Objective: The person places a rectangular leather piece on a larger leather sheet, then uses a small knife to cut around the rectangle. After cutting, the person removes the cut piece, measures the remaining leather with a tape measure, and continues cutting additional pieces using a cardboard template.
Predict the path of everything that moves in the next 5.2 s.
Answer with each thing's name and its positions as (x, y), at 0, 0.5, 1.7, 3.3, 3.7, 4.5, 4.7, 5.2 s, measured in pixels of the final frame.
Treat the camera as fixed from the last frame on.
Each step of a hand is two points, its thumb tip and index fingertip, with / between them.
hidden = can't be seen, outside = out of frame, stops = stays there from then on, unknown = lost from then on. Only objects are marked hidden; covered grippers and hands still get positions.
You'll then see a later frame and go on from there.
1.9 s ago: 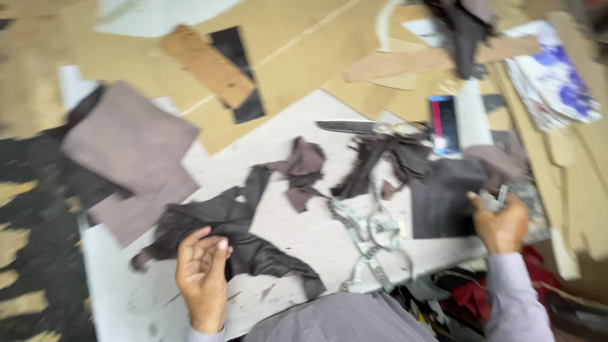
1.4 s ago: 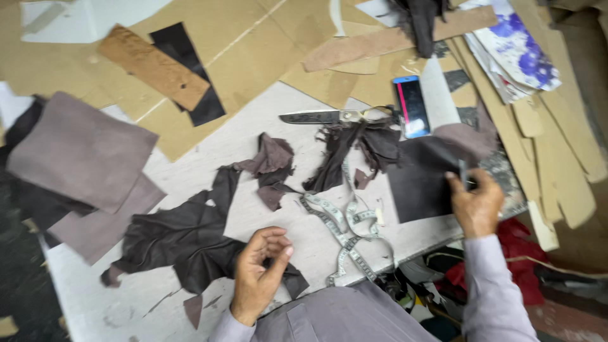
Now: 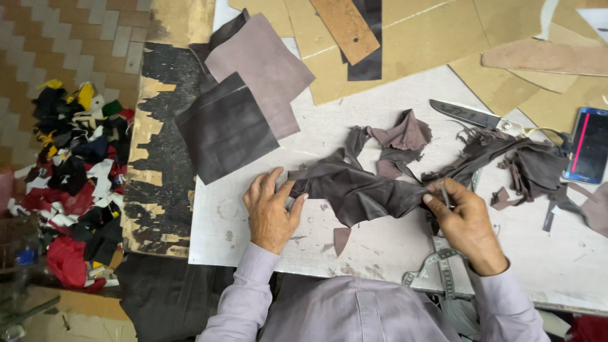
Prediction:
irregular dark leather sheet: (351, 188) (374, 190) (404, 33) (330, 190) (331, 190) (527, 27) (410, 187) (380, 212)
white tape measure: (442, 255) (442, 255) (442, 255) outside (579, 69) stops
small metal knife: (445, 195) (455, 190) hidden hidden (526, 108) stops
left hand: (307, 199)/(293, 180) (328, 179)/(325, 174) (347, 35)/outside (298, 198)/(290, 185) (302, 203)/(294, 185) outside (350, 172)/(345, 144) (334, 208)/(320, 203)
right hand: (425, 199)/(426, 195) (431, 205)/(441, 203) outside outside (466, 153)/(472, 136) outside (513, 186)/(511, 187) (384, 270)/(402, 208)

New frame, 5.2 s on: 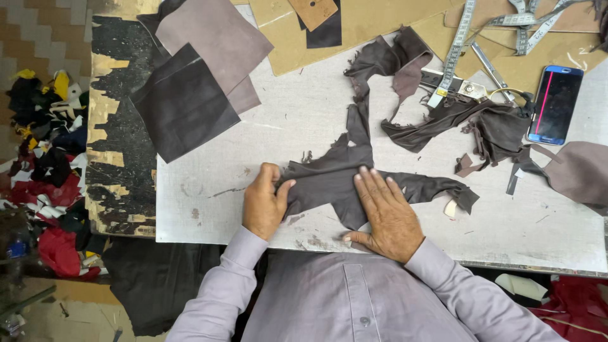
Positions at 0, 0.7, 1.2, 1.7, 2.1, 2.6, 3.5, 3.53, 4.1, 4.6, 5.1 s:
dark square leather piece: (184, 103) (184, 103) (184, 103) (184, 103) (184, 103) (167, 105) (82, 57) (80, 59) (138, 35) (160, 91) (160, 91)
irregular dark leather sheet: (340, 181) (321, 179) (348, 182) (351, 155) stops
small mauve leather rectangle: (244, 96) (244, 96) (244, 96) (244, 96) (244, 96) (244, 96) (203, 106) (204, 105) (216, 104) (271, 164) (336, 254)
large mauve leather piece: (217, 40) (217, 40) (217, 40) (217, 40) (217, 40) (217, 40) outside outside (160, 7) (201, 40) (201, 40)
left hand: (294, 179)/(278, 174) (284, 184)/(288, 165) (324, 177)/(321, 146) (352, 223)/(344, 166) (324, 244)/(332, 215) (227, 80)/(219, 70) (42, 44)/(23, 28) (37, 45)/(18, 29) (145, 45)/(138, 29) (249, 170)/(254, 156) (293, 247)/(300, 243)
right hand: (343, 237)/(360, 175) (319, 201)/(329, 132) (278, 258)/(280, 188) (349, 242)/(378, 177) (369, 248)/(364, 196) (286, 192)/(291, 163) (204, 84)/(204, 72) (202, 76)/(203, 67) (233, 108)/(227, 98) (280, 164)/(279, 151) (379, 254)/(373, 256)

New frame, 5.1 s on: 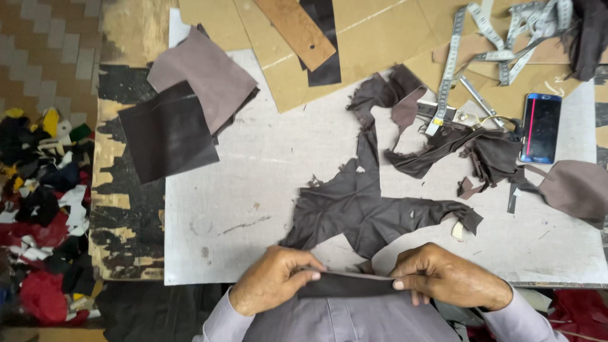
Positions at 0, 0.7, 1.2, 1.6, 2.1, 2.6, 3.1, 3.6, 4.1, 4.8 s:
small mauve leather rectangle: (353, 282) (347, 212) (359, 214) (356, 215) (356, 215) (357, 215) (354, 214) (354, 213) (289, 178) (259, 175)
left hand: (312, 280)/(320, 275) (304, 214)/(313, 210) (347, 229)/(351, 201) (349, 235)/(352, 202) (349, 235)/(350, 203) (348, 235)/(349, 203) (325, 220)/(320, 197) (323, 218)/(318, 199) (268, 187)/(248, 180) (347, 261)/(337, 212)
right hand: (398, 280)/(392, 282) (372, 246)/(374, 224) (377, 239)/(381, 232) (381, 239)/(386, 216) (381, 239)/(386, 217) (385, 237)/(387, 218) (383, 236)/(386, 217) (386, 235)/(390, 214) (387, 236)/(393, 215) (323, 85)/(331, 60)

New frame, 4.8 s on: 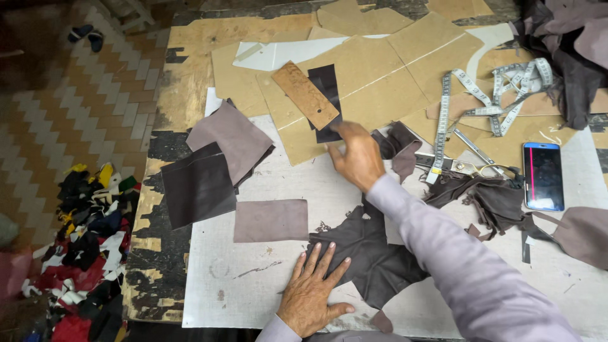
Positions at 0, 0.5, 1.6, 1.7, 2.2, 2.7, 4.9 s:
brown cardboard template with hole: (306, 95) (325, 124) (364, 264) stops
left hand: (357, 311)/(347, 260) (330, 281)/(332, 260) (319, 271)/(321, 262) (318, 272)/(321, 264) (319, 276)/(322, 266) (343, 277)/(353, 262) (358, 273)/(352, 255)
right hand: (327, 145)/(332, 125) (329, 139)/(335, 133) (396, 296)/(407, 276) (401, 294)/(428, 272) (405, 290)/(407, 277) (408, 287)/(408, 281) (439, 136)/(433, 124)

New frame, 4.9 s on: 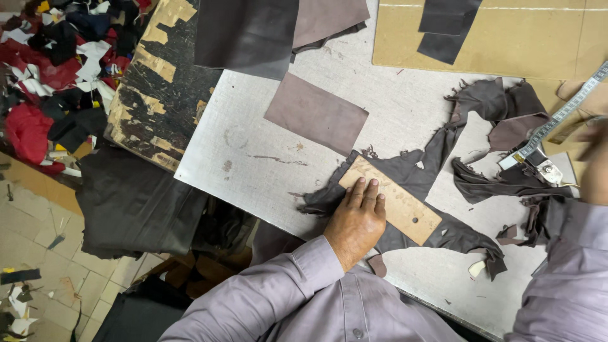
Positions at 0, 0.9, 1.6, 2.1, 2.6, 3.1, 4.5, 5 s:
irregular dark leather sheet: (410, 177) (410, 177) (410, 177) (410, 177) (410, 177) (410, 177) (410, 177) (477, 100)
brown cardboard template with hole: (389, 200) (389, 200) (389, 200) (389, 200) (389, 200) (389, 200) (400, 223) outside
small metal knife: hidden (390, 133) (411, 195) (440, 238) (411, 268) (343, 196) (469, 225) (463, 222)
left hand: (375, 212)/(377, 193) (376, 214)/(376, 195) (369, 215)/(376, 197) (363, 212)/(393, 196) (365, 213)/(395, 199) (360, 178)/(390, 190) (372, 209)/(385, 207) (488, 13)/outside
right hand: (570, 120)/(577, 102) (408, 138)/(395, 128) (419, 210)/(418, 201) (434, 248)/(451, 238) (410, 269)/(422, 257) (357, 223)/(351, 202) (468, 221)/(476, 223) (461, 220)/(470, 220)

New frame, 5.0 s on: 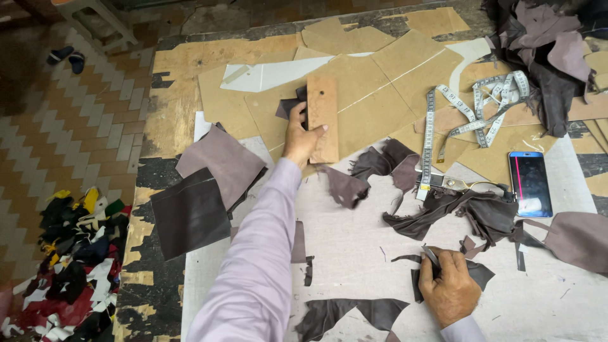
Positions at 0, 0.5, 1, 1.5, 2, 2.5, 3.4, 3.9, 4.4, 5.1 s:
irregular dark leather sheet: (366, 171) (382, 165) (353, 205) (353, 206) (354, 211) (346, 211) (351, 213) (363, 257) (370, 237) (345, 309)
brown cardboard template with hole: (323, 119) (344, 132) (304, 103) (313, 114) (316, 109) (243, 200) (132, 323) (185, 319) stops
small metal knife: (430, 256) (397, 257) (364, 258) (380, 249) (369, 253) (367, 252) (364, 260) (419, 320) (422, 256) (383, 280)
stack of dark leather strips: (293, 105) (293, 105) (293, 105) (293, 107) (293, 108) (268, 208) (138, 274) (156, 283) stops
left hand: (330, 126)/(307, 97) (338, 134)/(336, 119) (303, 111)/(295, 89) (331, 129)/(302, 120) (328, 131)/(296, 112) (265, 201)/(237, 163) (164, 309)/(128, 298) (347, 326)/(353, 304) (372, 275)/(374, 262) (313, 299)/(299, 280)
right hand: (427, 256)/(433, 252) (350, 209)/(377, 170) (356, 260)/(352, 256) (372, 251)/(374, 250) (369, 255)/(372, 250) (352, 266)/(371, 250) (357, 267)/(369, 258) (411, 327)/(416, 301) (417, 272)/(433, 251) (385, 295)/(378, 273)

